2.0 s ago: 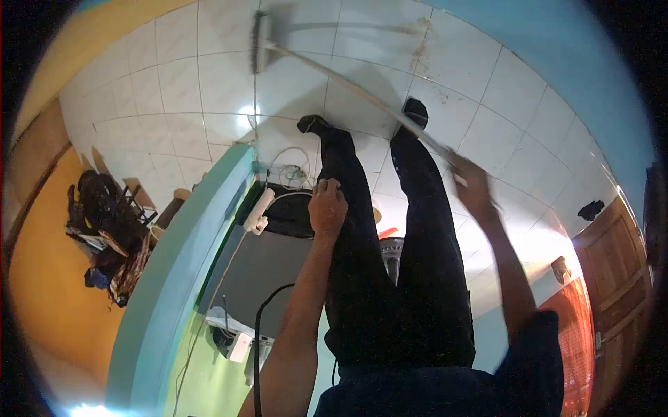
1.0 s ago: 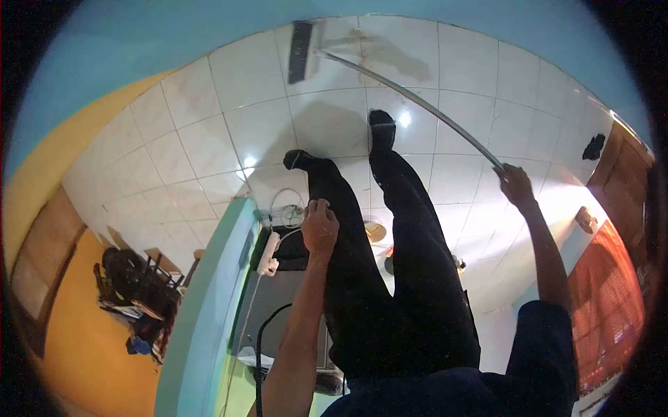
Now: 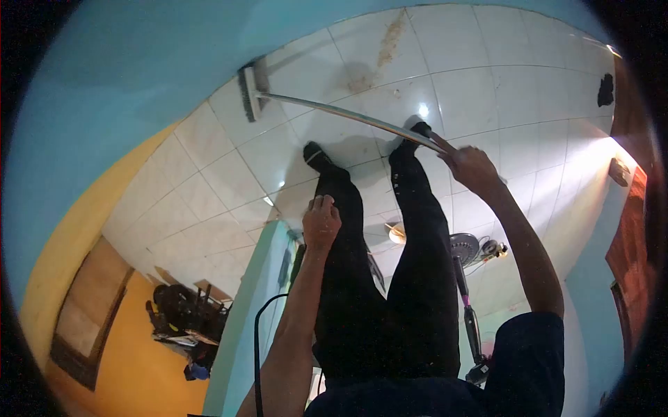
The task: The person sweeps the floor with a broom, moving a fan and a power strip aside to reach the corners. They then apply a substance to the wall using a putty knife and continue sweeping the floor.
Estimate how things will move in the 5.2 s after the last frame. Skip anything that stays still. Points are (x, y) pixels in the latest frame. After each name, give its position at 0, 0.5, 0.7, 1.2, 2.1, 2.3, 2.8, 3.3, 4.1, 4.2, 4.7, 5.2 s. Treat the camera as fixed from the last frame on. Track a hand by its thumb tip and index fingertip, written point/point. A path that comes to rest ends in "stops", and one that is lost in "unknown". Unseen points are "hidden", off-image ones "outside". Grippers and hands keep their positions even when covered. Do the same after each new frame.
long-handled broom with dark bristles: (329, 108) (390, 93) (402, 93) (342, 133) (447, 201) (502, 166) (398, 228) (500, 122) (440, 125) (438, 119) (441, 148) (428, 158)
left hand: (332, 207)/(331, 203) (327, 201)/(324, 197) (335, 199)/(332, 193) (377, 224)/(372, 220) (521, 246)/(509, 245) (532, 242)/(522, 241) (534, 239)/(524, 238) (528, 226)/(520, 223) (424, 230)/(418, 234) (414, 230)/(404, 239) (406, 225)/(386, 236) (397, 241)/(394, 238)
right hand: (445, 159)/(438, 133) (501, 199)/(499, 178) (515, 218)/(514, 197) (493, 143)/(475, 125) (560, 191)/(543, 186) (618, 195)/(611, 175) (486, 199)/(469, 191) (637, 146)/(625, 124) (557, 101)/(530, 88) (553, 104)/(527, 90) (493, 165)/(490, 148) (471, 164)/(471, 149)

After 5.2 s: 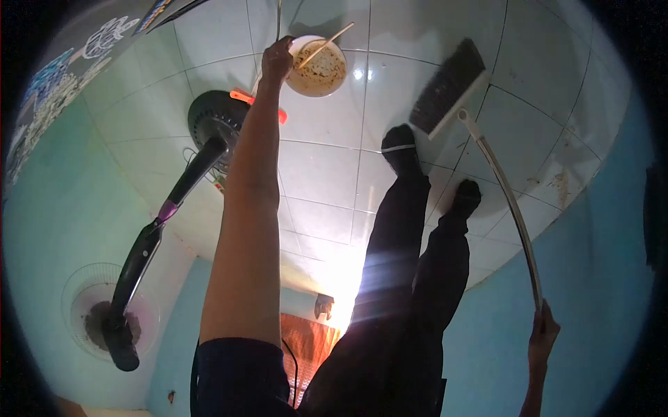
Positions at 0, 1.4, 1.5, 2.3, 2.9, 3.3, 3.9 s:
long-handled broom with dark bristles: (505, 188) (306, 29) (297, 25) (406, 85) (296, 32) (473, 126) (463, 143)
dirty white bowl with chopsticks: (315, 66) (259, 58) (260, 58) (261, 64) (259, 67) (266, 67) (300, 47)
left hand: (288, 43)/(294, 38) (234, 64)/(216, 57) (236, 66)/(216, 59) (233, 69)/(219, 63) (233, 72)/(220, 68) (240, 75)/(227, 70) (282, 68)/(273, 75)
right hand: (542, 308)/(544, 301) (369, 38)/(371, 33) (346, 32)/(350, 28) (518, 181)/(519, 167) (330, 41)/(340, 37) (544, 235)/(546, 218) (520, 253)/(527, 225)

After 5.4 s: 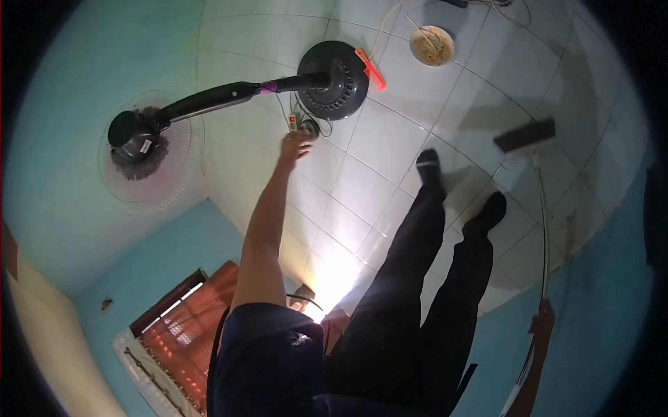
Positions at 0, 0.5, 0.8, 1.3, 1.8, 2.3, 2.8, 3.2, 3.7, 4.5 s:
long-handled broom with dark bristles: (545, 214) (535, 177) (552, 173) (555, 246) (564, 220) (532, 308) (591, 242) (526, 322) (577, 215) (501, 295)
left hand: (301, 130)/(303, 131) (228, 92)/(226, 92) (241, 93)/(235, 93) (238, 90)/(238, 94) (283, 124)/(284, 116) (424, 281)/(425, 259) (424, 291)/(425, 279) (430, 286)/(431, 277) (427, 286)/(428, 279) (414, 315)/(411, 299)
right hand: (544, 301)/(545, 298) (539, 272)/(545, 263) (556, 252)/(563, 235) (537, 319)/(546, 309) (553, 281)/(561, 268) (502, 363)/(513, 356) (567, 288)/(576, 280) (497, 367)/(507, 360) (556, 243)/(564, 233) (488, 345)/(494, 336)

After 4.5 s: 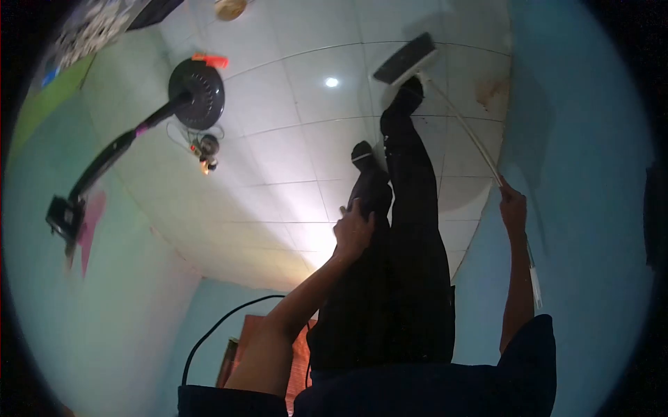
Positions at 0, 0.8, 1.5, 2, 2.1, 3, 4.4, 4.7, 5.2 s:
long-handled broom with dark bristles: (461, 122) (342, 117) (260, 131) (425, 169) (415, 159) (472, 190) (449, 270) (478, 190) (506, 188)
left hand: (372, 216)/(354, 201) (364, 249)/(356, 242) (364, 259)/(358, 253) (358, 259)/(353, 254) (359, 259)/(355, 255) (378, 252)/(373, 247) (378, 256)/(374, 250) (379, 261)/(376, 255) (386, 273)/(385, 267)
right hand: (503, 190)/(501, 175) (413, 155)/(400, 141) (313, 141)/(302, 132) (469, 235)/(469, 220) (464, 231)/(463, 216) (487, 276)/(491, 263) (420, 314)/(427, 308) (447, 260)/(454, 253) (471, 213)/(476, 207)

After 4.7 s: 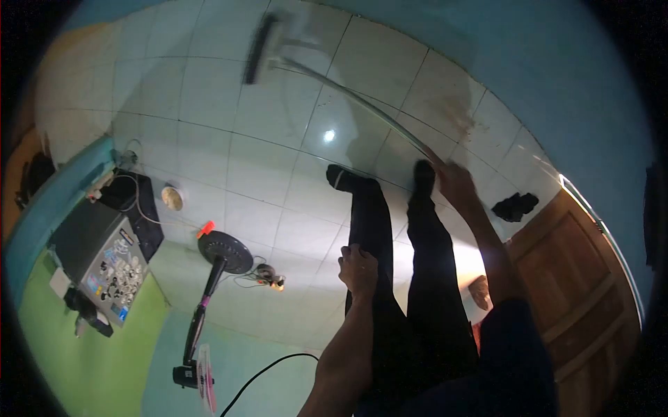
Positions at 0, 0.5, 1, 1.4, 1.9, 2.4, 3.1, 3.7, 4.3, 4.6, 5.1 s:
long-handled broom with dark bristles: (350, 94) (347, 55) (490, 179) (381, 129) (384, 156) (482, 202) (296, 165) (443, 168) (257, 162) (344, 130) (480, 181)
left hand: (363, 253)/(359, 250) (393, 253)/(387, 249) (398, 251)/(391, 247) (401, 252)/(393, 249) (403, 257)/(397, 254) (417, 258)/(412, 255) (407, 270)/(405, 265) (397, 271)/(395, 264) stops
right hand: (437, 171)/(433, 158) (380, 111)/(376, 101) (503, 262)/(501, 258) (439, 181)/(432, 168) (425, 182)/(416, 172) (509, 270)/(510, 267) (351, 164)/(333, 158) (503, 234)/(508, 229) (304, 170)/(307, 169) (424, 184)/(421, 174) (489, 238)/(490, 231)

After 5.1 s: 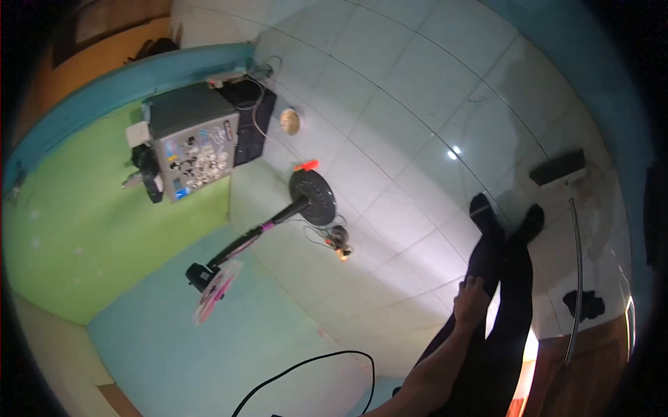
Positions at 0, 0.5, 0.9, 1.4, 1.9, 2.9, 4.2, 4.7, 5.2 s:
long-handled broom with dark bristles: (579, 250) (430, 69) (477, 105) (585, 246) (597, 304) (629, 291) (614, 338) (611, 356) (625, 291)
left hand: (481, 291)/(481, 281) (486, 288)/(484, 278) (495, 291)/(494, 281) (519, 311)/(518, 306) (535, 327)/(533, 323) (535, 333)/(535, 328) (546, 336)/(544, 332) stops
right hand: (559, 313)/(563, 307) (474, 111)/(478, 108) (522, 179)/(523, 169) (572, 352)/(576, 346) (561, 395)/(566, 390) unknown

